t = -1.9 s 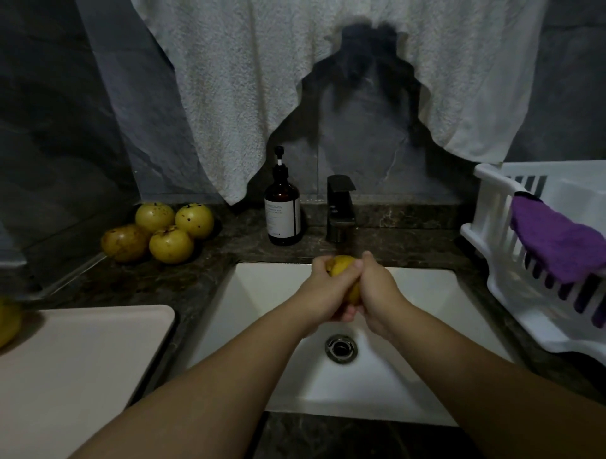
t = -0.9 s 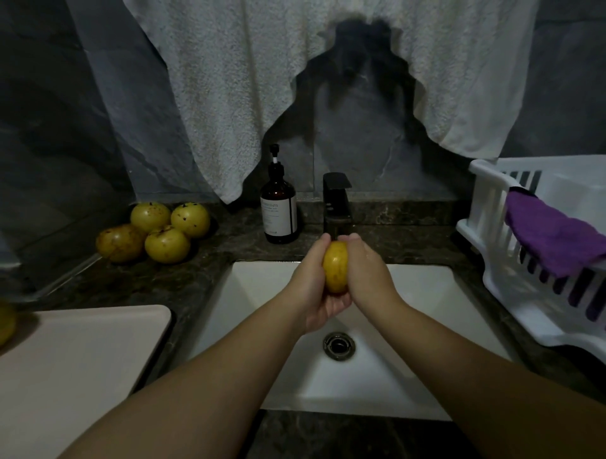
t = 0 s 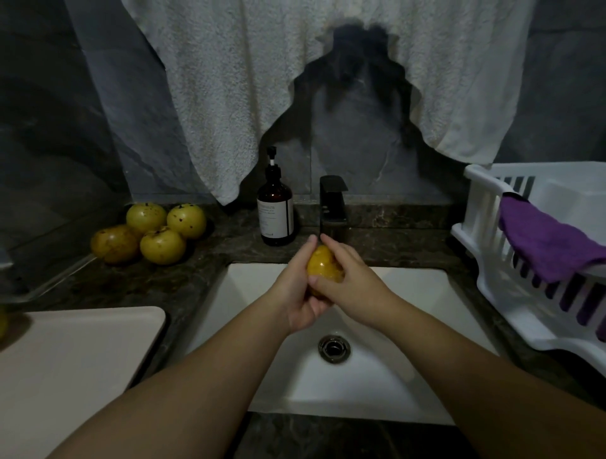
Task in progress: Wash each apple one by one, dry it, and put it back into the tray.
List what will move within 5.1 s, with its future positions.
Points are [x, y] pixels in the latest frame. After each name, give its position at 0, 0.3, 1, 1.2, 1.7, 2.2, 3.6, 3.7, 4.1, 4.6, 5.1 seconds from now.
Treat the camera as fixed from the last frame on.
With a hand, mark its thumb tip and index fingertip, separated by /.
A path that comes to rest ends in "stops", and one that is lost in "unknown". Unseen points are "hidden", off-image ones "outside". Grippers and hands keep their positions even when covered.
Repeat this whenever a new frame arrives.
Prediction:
yellow-orange apple: [326, 268] [312, 267] [326, 266] [322, 283] [315, 265] [318, 272] [332, 276] [331, 278] [336, 282] [335, 275] [338, 275]
left hand: [319, 237]/[344, 260] [307, 236]/[328, 258] [327, 242]/[344, 256] [324, 243]/[343, 270] [313, 235]/[327, 250] [313, 240]/[336, 263] [328, 246]/[336, 254] [326, 251]/[341, 261] [333, 256]/[344, 255] [322, 257]/[334, 251] [333, 258]/[334, 244]
right hand: [309, 275]/[319, 232] [319, 276]/[317, 252] [310, 270]/[333, 239] [307, 306]/[316, 244] [309, 281]/[323, 245] [316, 298]/[312, 246] [324, 253]/[329, 248] [313, 286]/[321, 246] [333, 253]/[332, 252] [331, 258]/[326, 242] [344, 245]/[342, 256]

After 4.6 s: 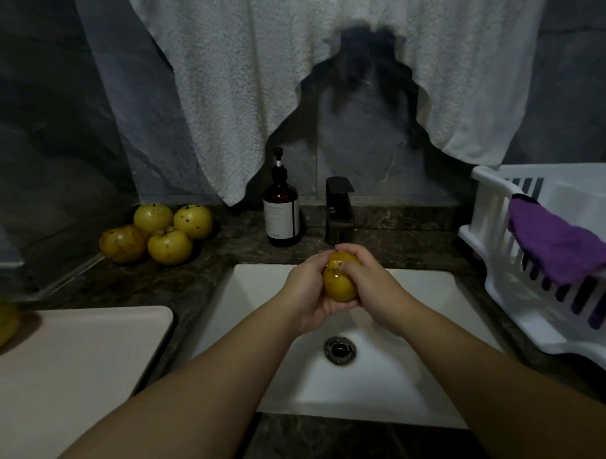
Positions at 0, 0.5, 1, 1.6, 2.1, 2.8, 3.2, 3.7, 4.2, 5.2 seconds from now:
left hand: [329, 258]/[341, 252] [339, 259]/[341, 245] [339, 239]/[336, 237] [334, 247]/[342, 252] [323, 243]/[334, 255] [328, 240]/[335, 255] [328, 239]/[334, 254] [329, 242]/[332, 257] [337, 240]/[347, 273] [337, 243]/[344, 271]
right hand: [338, 259]/[333, 243] [350, 246]/[348, 257] [351, 236]/[338, 255] [336, 246]/[333, 260] [366, 242]/[363, 228] [349, 200]/[347, 191] [350, 203]/[345, 183] [337, 246]/[332, 292] [339, 249]/[334, 250] [343, 251]/[340, 262]

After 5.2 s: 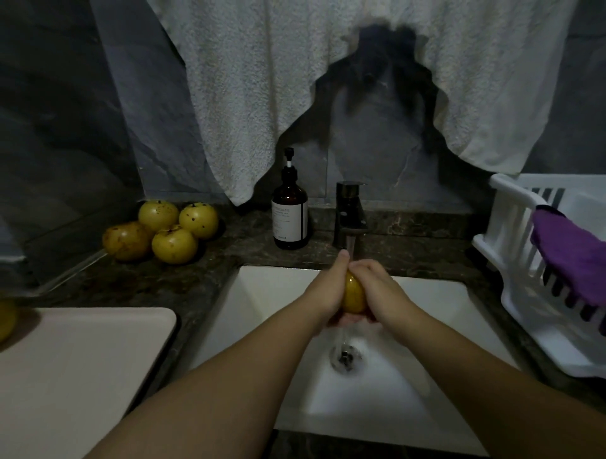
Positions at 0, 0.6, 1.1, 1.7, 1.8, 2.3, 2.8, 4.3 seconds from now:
yellow-orange apple: [353, 292] [355, 286] [348, 283] [341, 288] [344, 289] [341, 280] [349, 283] [351, 287]
left hand: [348, 249]/[353, 278] [348, 247]/[348, 266] [350, 250]/[344, 268] [339, 247]/[343, 271] [341, 249]/[344, 278] [334, 257]/[352, 285] [351, 266]/[356, 283] [344, 248]/[353, 273]
right hand: [353, 257]/[349, 269] [357, 252]/[352, 265] [355, 248]/[347, 268] [344, 246]/[338, 260] [348, 248]/[339, 275] [324, 295]/[341, 258] [332, 302]/[350, 251] [351, 255]/[349, 263]

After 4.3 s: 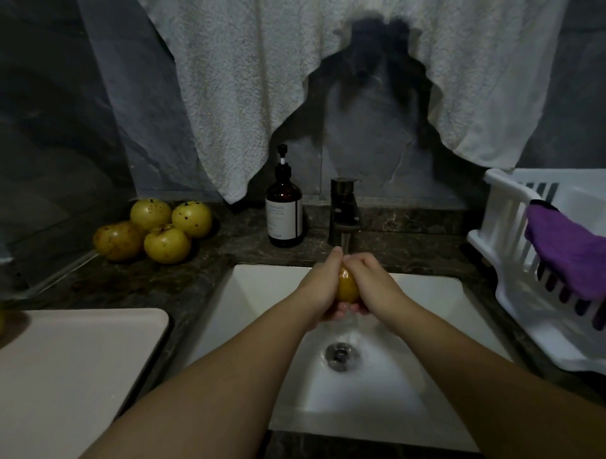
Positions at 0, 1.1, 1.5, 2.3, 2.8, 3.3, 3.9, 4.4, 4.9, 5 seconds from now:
left hand: [339, 246]/[348, 270] [329, 247]/[337, 270] [337, 257]/[340, 282] [352, 263]/[352, 276] [330, 243]/[338, 267] [332, 239]/[334, 254] [330, 247]/[344, 272] [348, 255]/[355, 277] [340, 260]/[351, 272] [339, 257]/[345, 277]
right hand: [346, 252]/[344, 260] [334, 254]/[336, 245] [331, 292]/[350, 254] [350, 253]/[347, 286] [342, 249]/[341, 256] [343, 247]/[338, 255] [336, 251]/[337, 249] [328, 277]/[352, 239] [328, 286]/[352, 240] [338, 272]/[358, 240]

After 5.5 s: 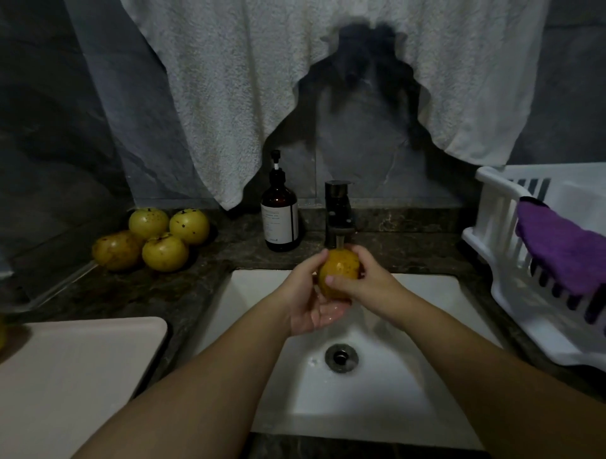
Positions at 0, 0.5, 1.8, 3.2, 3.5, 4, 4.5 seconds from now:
yellow-orange apple: [339, 274] [345, 280] [344, 277] [369, 225] [392, 271] [391, 266] [395, 308]
left hand: [335, 253]/[348, 280] [351, 276]/[337, 258] [353, 270]/[338, 263] [343, 227]/[335, 229] [312, 303]/[318, 306] [333, 315]/[329, 281] [363, 345]/[356, 269]
right hand: [325, 273]/[340, 246] [350, 254]/[347, 261] [364, 230]/[359, 223] [344, 256]/[360, 192] [373, 300]/[384, 246] [369, 297]/[385, 242] [369, 321]/[389, 284]

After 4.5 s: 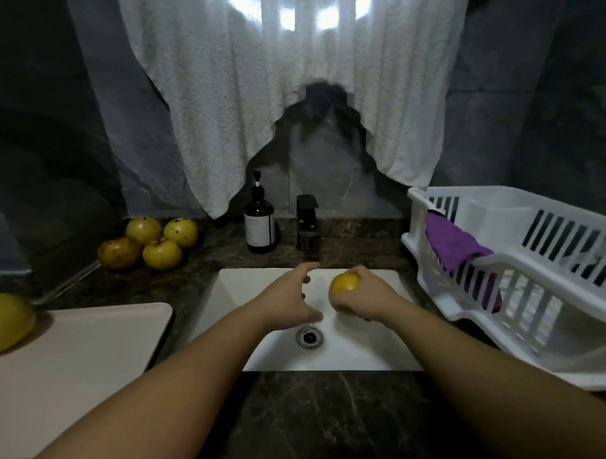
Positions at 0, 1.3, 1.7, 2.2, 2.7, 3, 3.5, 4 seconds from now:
yellow-orange apple: [347, 291] [356, 223] [336, 222] [323, 251] [320, 264] [323, 273] [315, 272] [321, 274]
purple cloth: [454, 247] [442, 206] [359, 249] [347, 264] [334, 275] [335, 282] [323, 279] [333, 283]
left hand: [323, 318]/[319, 263] [360, 232]/[346, 215] [327, 220]/[327, 218] [319, 242]/[324, 251] [313, 250]/[328, 262] [315, 255]/[329, 264] [310, 248]/[331, 260] [324, 248]/[334, 258]
right hand: [328, 300]/[343, 275] [443, 169]/[441, 182] [366, 202]/[368, 220] [352, 209]/[338, 227] [331, 242]/[324, 237] [333, 242]/[323, 240] [326, 243]/[314, 242] [333, 243]/[321, 246]

